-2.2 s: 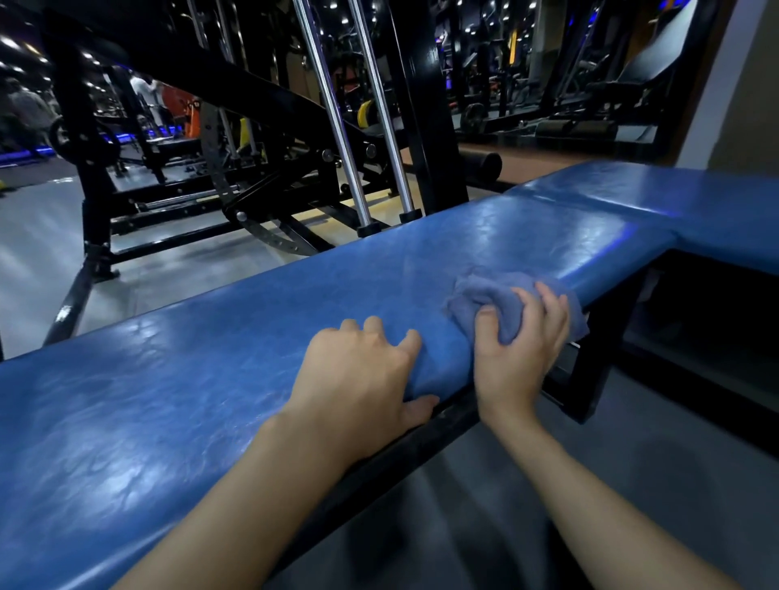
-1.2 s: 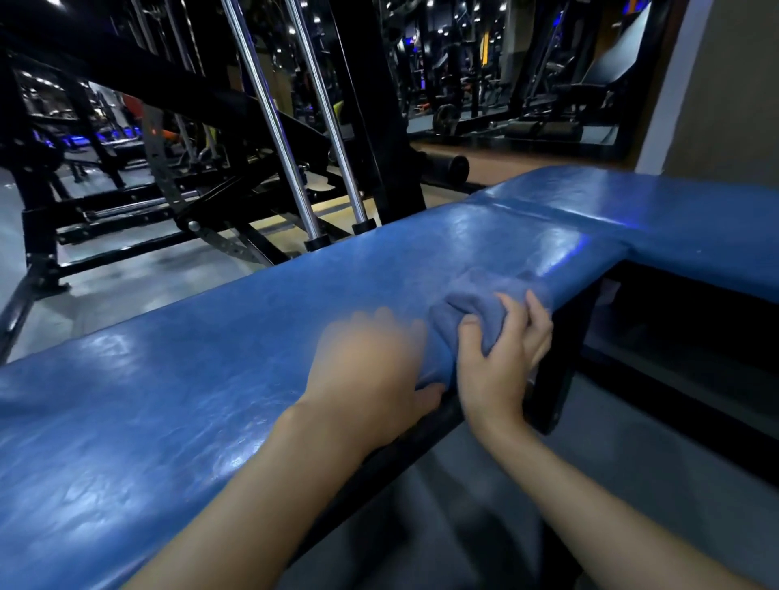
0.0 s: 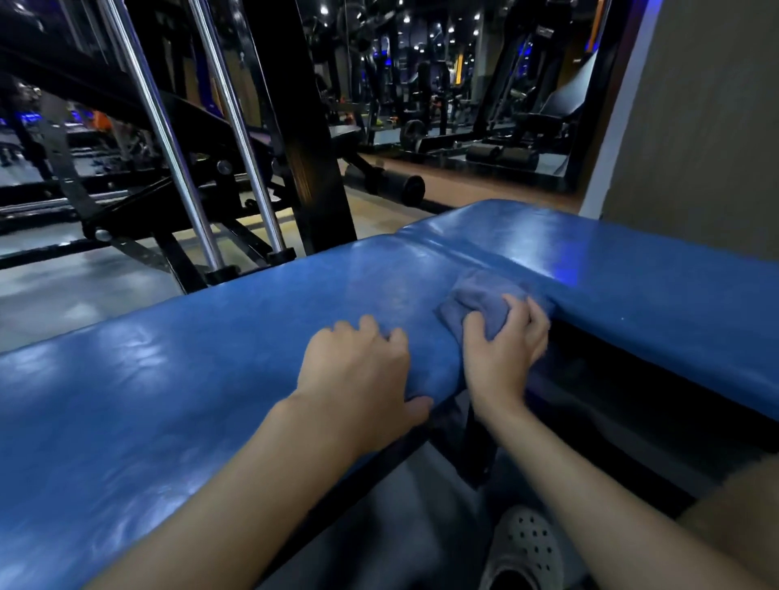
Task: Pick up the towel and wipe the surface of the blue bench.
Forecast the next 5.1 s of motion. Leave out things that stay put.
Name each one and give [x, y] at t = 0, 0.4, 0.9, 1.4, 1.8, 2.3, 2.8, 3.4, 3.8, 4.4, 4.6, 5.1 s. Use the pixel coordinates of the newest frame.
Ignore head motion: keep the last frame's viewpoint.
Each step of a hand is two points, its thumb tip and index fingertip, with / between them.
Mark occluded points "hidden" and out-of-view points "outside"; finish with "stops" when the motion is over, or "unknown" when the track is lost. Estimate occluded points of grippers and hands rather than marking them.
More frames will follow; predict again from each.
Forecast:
blue-purple towel: [484, 303] [497, 292] [392, 204] [328, 245] [302, 256] [282, 265] [242, 279] [271, 282] [255, 289] [163, 319] [206, 307] [75, 349]
left hand: [433, 391]/[387, 354] [453, 380]/[412, 346] [359, 291]/[340, 300] [289, 279]/[267, 263] [290, 279]/[261, 268] [256, 289]/[232, 277] [196, 273]/[194, 272] [295, 262]/[283, 253] [280, 264]/[271, 255] [196, 290]/[197, 281] [235, 280]/[232, 269] [112, 318]/[122, 300]
right hand: [476, 316]/[492, 299] [492, 300]/[506, 291] [410, 215]/[403, 194] [318, 241]/[333, 245] [288, 254]/[303, 261] [267, 261]/[279, 269] [224, 280]/[232, 279] [309, 275]/[315, 243] [277, 290]/[290, 245] [246, 302]/[270, 260] [244, 303]/[267, 259] [146, 337]/[185, 282]

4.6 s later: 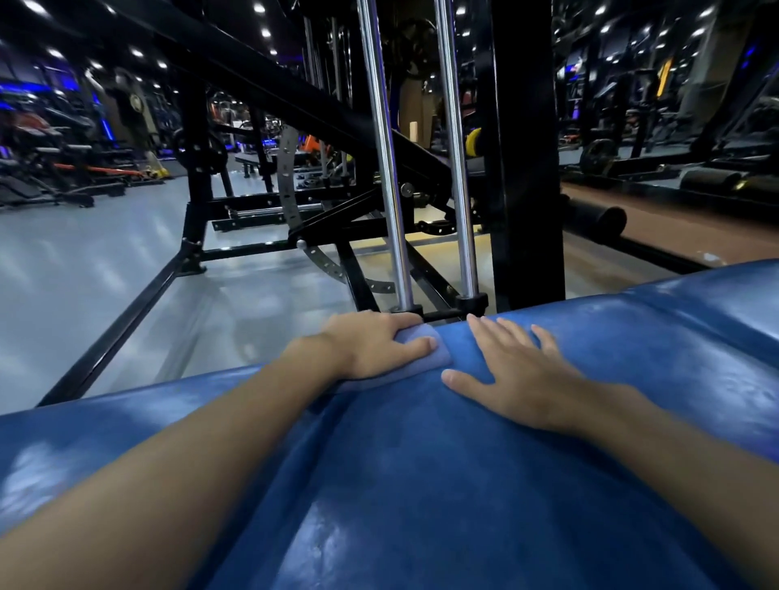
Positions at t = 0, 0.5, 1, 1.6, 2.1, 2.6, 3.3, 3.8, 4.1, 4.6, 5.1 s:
blue-purple towel: [396, 359] [277, 384] [314, 373] [267, 384] [156, 409] [71, 428] [29, 437] outside outside outside outside
left hand: [434, 337]/[426, 317] [314, 361]/[322, 336] [343, 351]/[345, 333] [303, 361]/[311, 340] [194, 384]/[214, 361] [110, 405]/[149, 372] [57, 416]/[104, 382] [1, 425]/[59, 393] outside outside outside
right hand: [444, 372]/[468, 314] [342, 393]/[381, 327] [343, 395]/[380, 328] [286, 403]/[333, 337] [260, 412]/[318, 353] [204, 433]/[276, 364] [132, 429]/[197, 384] outside/[98, 394] outside outside outside

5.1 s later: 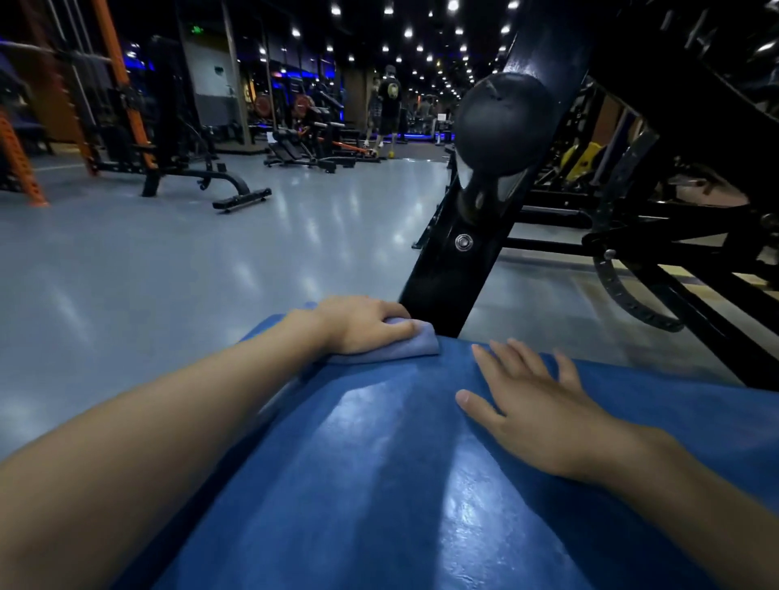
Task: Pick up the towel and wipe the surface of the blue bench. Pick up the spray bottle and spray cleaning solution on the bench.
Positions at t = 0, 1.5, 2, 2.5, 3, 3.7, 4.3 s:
blue-purple towel: [389, 342] [169, 437] outside hidden hidden hidden hidden
left hand: [420, 323]/[413, 326] [214, 391]/[202, 373] outside unknown
right hand: [456, 390]/[473, 342] [275, 436]/[315, 376] outside unknown

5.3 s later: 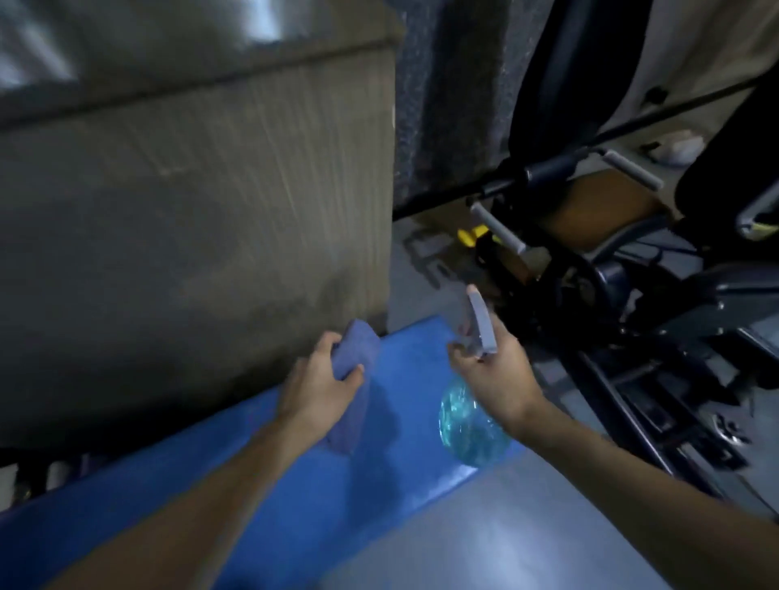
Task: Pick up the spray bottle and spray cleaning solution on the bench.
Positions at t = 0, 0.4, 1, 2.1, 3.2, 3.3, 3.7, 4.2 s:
blue-purple towel: [353, 383] [356, 429] [326, 442] [168, 558] outside outside outside outside
green translucent spray bottle: [475, 401] [460, 513] [446, 534] outside outside outside outside outside
left hand: [357, 367]/[346, 344] [387, 448]/[370, 405] [349, 459]/[338, 425] [203, 567]/[176, 532] outside outside outside outside
right hand: [447, 344]/[456, 319] [437, 456]/[447, 465] [421, 486]/[428, 483] [278, 578]/[281, 575] outside outside outside outside

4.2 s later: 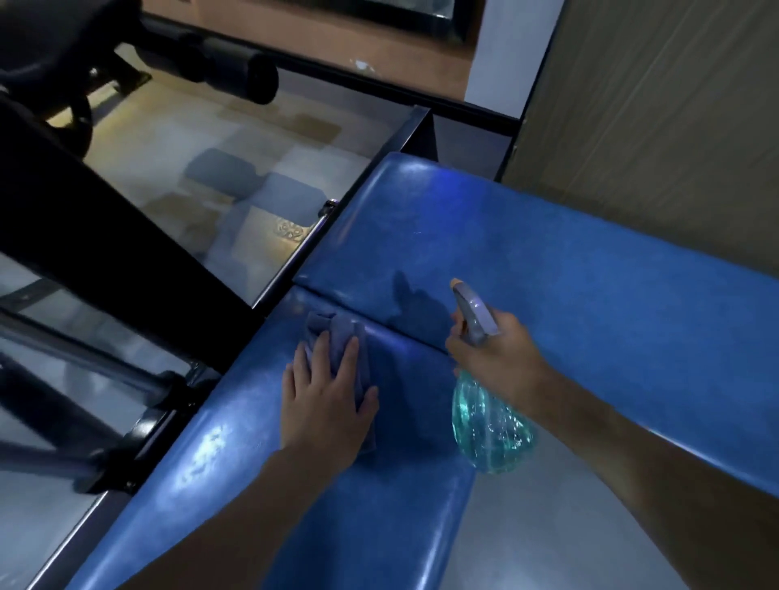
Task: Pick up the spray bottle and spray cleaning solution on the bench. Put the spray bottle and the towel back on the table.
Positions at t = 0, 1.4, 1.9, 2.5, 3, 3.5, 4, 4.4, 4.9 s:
blue-purple towel: [341, 365] outside outside outside outside hidden hidden hidden hidden
green translucent spray bottle: [489, 399] outside outside outside outside hidden hidden hidden hidden
left hand: [368, 387]/[345, 348] outside outside outside outside unknown
right hand: [451, 339]/[445, 319] outside outside outside outside unknown

